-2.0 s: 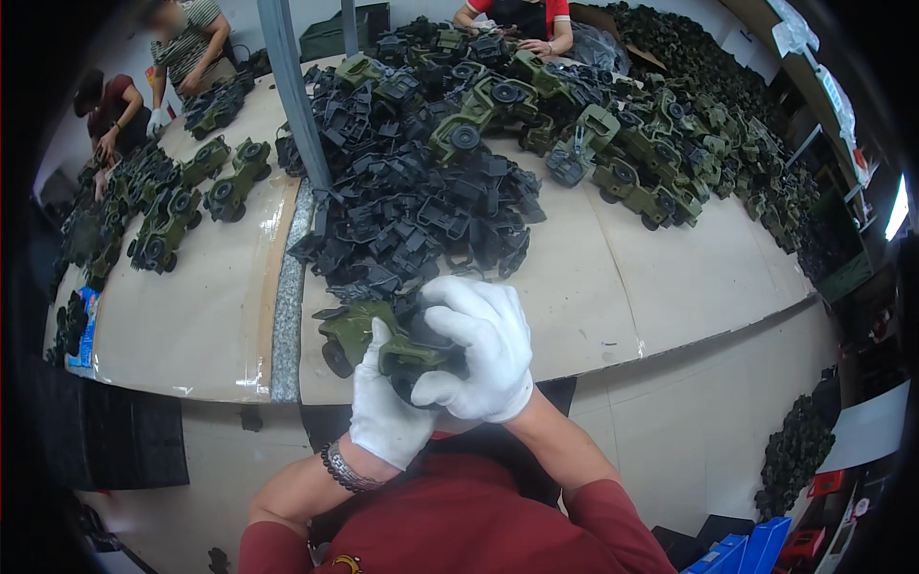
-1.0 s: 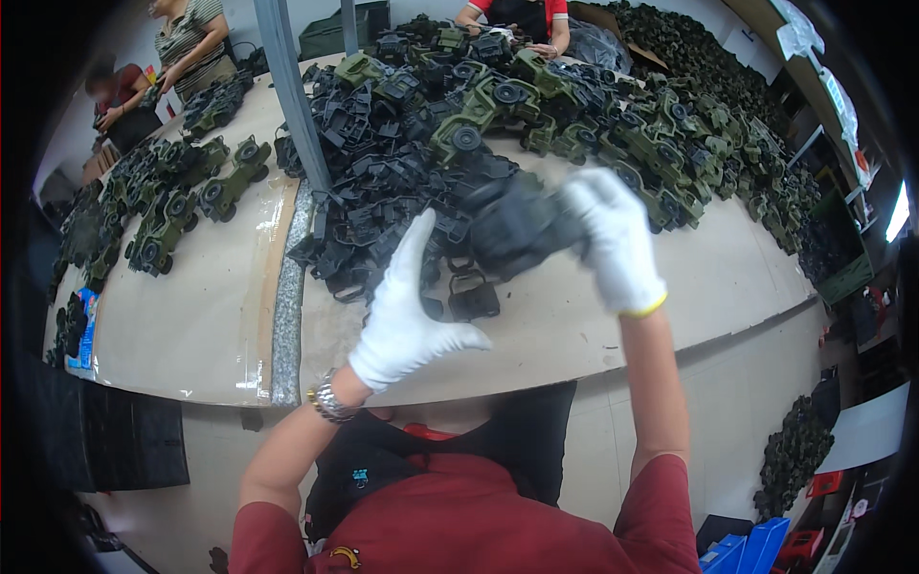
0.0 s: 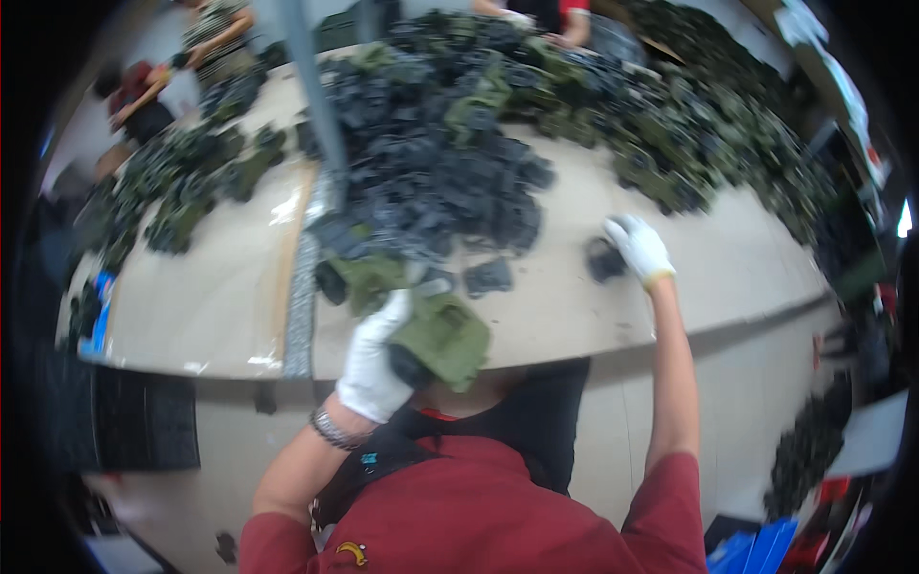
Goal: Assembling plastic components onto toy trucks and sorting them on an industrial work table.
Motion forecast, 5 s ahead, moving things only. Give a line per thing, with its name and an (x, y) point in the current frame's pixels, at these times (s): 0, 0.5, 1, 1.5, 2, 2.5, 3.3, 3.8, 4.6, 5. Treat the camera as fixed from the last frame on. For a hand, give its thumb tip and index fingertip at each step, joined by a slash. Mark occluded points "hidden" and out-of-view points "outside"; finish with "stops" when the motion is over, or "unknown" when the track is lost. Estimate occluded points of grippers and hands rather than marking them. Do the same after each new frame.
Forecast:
green toy truck: (402, 313) (377, 346) (343, 343) (350, 311) (357, 320) (346, 324) (385, 327) (186, 197) (158, 284) (158, 284)
green toy truck: (477, 100) (477, 100) (477, 100) (477, 100) (477, 100) (477, 100) (477, 100) (508, 89) (466, 262) (401, 304)
black plastic seat part: (605, 258) (584, 277) (549, 306) (487, 356) (494, 365) (486, 368) (424, 320) hidden hidden hidden
left hand: (396, 286)/(427, 276) (449, 290)/(448, 257) (440, 301)/(431, 253) (431, 324)/(435, 302) (445, 352)/(437, 316) (444, 345)/(421, 302) (364, 316)/(413, 307) (173, 230)/(219, 227) (406, 233)/(484, 237) (385, 296)/(416, 292)
right hand: (611, 226)/(615, 221) (512, 330)/(517, 255) (451, 376)/(462, 289) (458, 404)/(475, 313) (467, 416)/(485, 327) (464, 420)/(470, 330) (393, 393)/(413, 312) (452, 129)/(492, 88) (522, 336)/(490, 242) (529, 252)/(541, 218)

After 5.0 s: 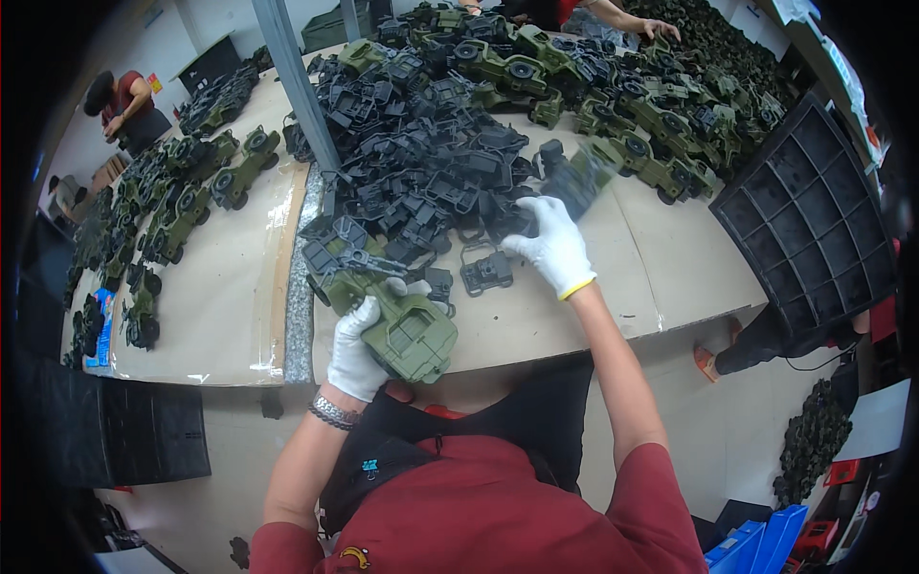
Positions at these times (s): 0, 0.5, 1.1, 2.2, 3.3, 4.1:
green toy truck: (385, 306) (402, 306) (432, 299) (420, 292) (324, 231) hidden
green toy truck: hidden (586, 193) (586, 193) (586, 193) (603, 187) (336, 279)
black plastic seat part: (513, 225) (578, 275) (520, 335) (502, 338) hidden hidden
left hand: (370, 298)/(402, 291) (405, 303)/(418, 277) (461, 320)/(455, 299) (445, 305)/(449, 285) (359, 251)/(340, 214) (315, 270)/(339, 248)
right hand: (516, 240)/(525, 205) (588, 291)/(611, 265) (492, 372)/(513, 296) (480, 398)/(504, 284) (594, 185)/(603, 177) (565, 217)/(568, 210)

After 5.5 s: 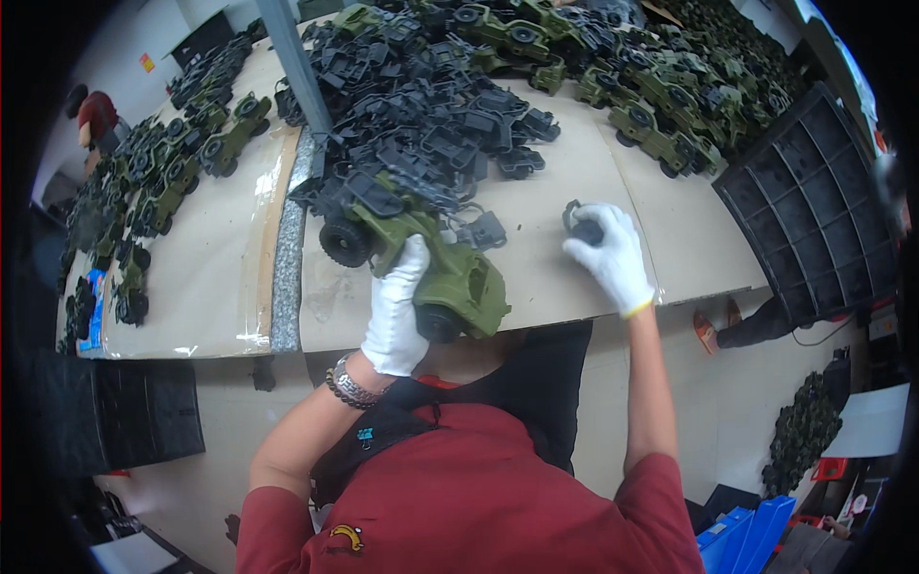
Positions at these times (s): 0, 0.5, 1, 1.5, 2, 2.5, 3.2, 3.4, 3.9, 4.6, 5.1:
green toy truck: (416, 255) (417, 250) (394, 248) (380, 228) hidden hidden hidden hidden hidden hidden hidden
green toy truck: (653, 141) (653, 141) (653, 141) (653, 141) (654, 139) (464, 297) (395, 309) (412, 291) (392, 258) (385, 264) (382, 268)
black plastic seat part: (583, 227) (507, 303) (472, 252) (441, 219) hidden hidden hidden hidden hidden hidden hidden
black plastic seat part: (520, 164) (520, 164) (520, 164) (520, 164) (520, 164) (520, 164) (586, 206) (590, 218) (500, 291) (488, 315) (476, 308)
left hand: (416, 238)/(433, 225) (433, 263)/(430, 241) (367, 222)/(413, 208) (333, 225)/(374, 222) (233, 186)/(249, 187) (410, 225)/(516, 240) (369, 292)/(427, 267) (391, 275)/(434, 270) (423, 274)/(417, 254) (437, 304)/(423, 274) (443, 316)/(441, 280)
right hand: (569, 250)/(581, 209) (486, 337)/(489, 261) (455, 383)/(493, 219) (421, 291)/(450, 186) (651, 153)/(661, 141) (525, 303)/(508, 301) (602, 188)/(596, 194) (612, 217)/(630, 196) (481, 334)/(490, 255) (462, 352)/(473, 278) (456, 347)/(471, 275)

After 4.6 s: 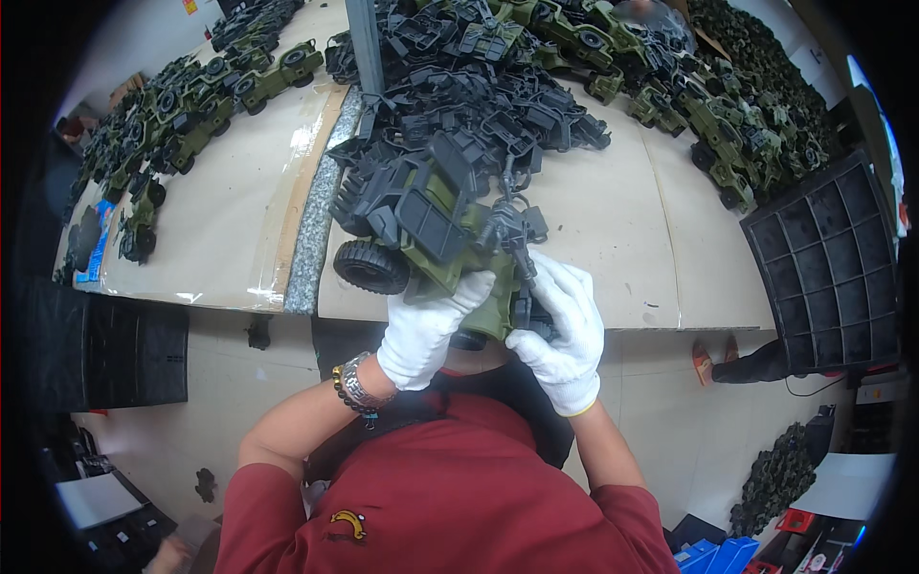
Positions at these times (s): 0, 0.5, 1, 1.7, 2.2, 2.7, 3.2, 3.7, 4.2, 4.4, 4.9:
green toy truck: (431, 237) (428, 240) (464, 187) (439, 202) (418, 228) (387, 221) (243, 125) stops
green toy truck: (504, 18) (504, 18) (504, 18) (504, 18) (504, 18) (504, 18) (516, 16) (423, 176) (388, 297) (377, 290) (440, 234)
black plastic seat part: (534, 306) (523, 297) (518, 289) (512, 276) (519, 271) hidden hidden hidden hidden hidden hidden
black plastic seat part: hidden hidden hidden hidden hidden hidden hidden hidden (587, 141) (598, 169) (569, 278)
left hand: (482, 286)/(470, 254) (483, 300)/(489, 263) (515, 239)/(459, 177) (484, 258)/(465, 216) (433, 214)/(453, 200) (370, 184)/(430, 189) (268, 124)/(266, 114) (497, 222)/(489, 194) (386, 262)/(422, 255) (348, 243)/(390, 234) (469, 265)/(469, 238)
right hand: (501, 339)/(526, 267) (494, 333)/(522, 264) (552, 281)/(575, 226) (495, 315)/(509, 241) (481, 370)/(516, 229) (406, 239)/(426, 149) (508, 33)/(521, 32) (500, 179)/(487, 157) (589, 156)/(592, 114) (584, 186)/(605, 153) (530, 313)/(553, 231)

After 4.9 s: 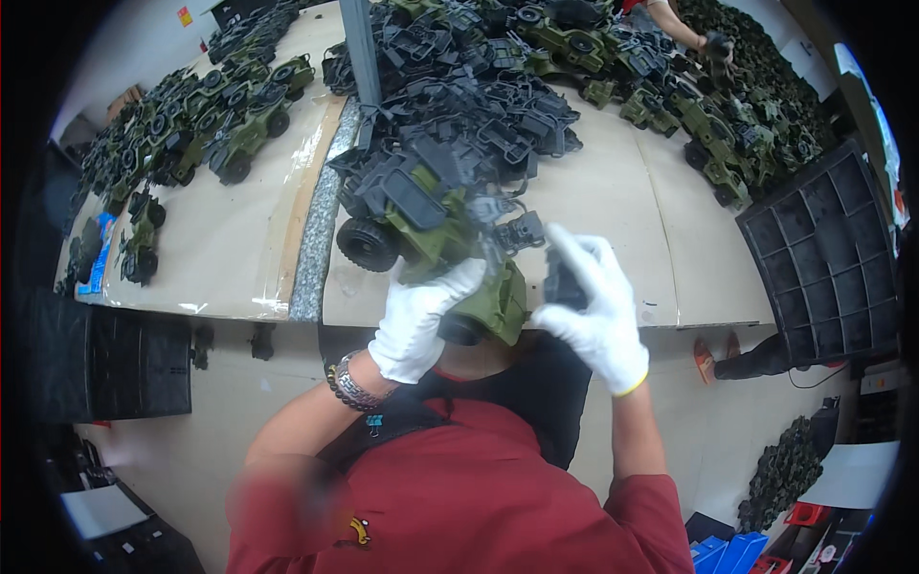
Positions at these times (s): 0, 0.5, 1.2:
green toy truck: (438, 241) (439, 243) (342, 189)
black plastic seat part: (564, 280) (523, 311) (394, 164)
left hand: (467, 271)/(467, 245) (485, 295)/(490, 261) (352, 180)/(406, 174)
right hand: (528, 315)/(548, 235) (479, 372)/(508, 257) (383, 244)/(392, 173)

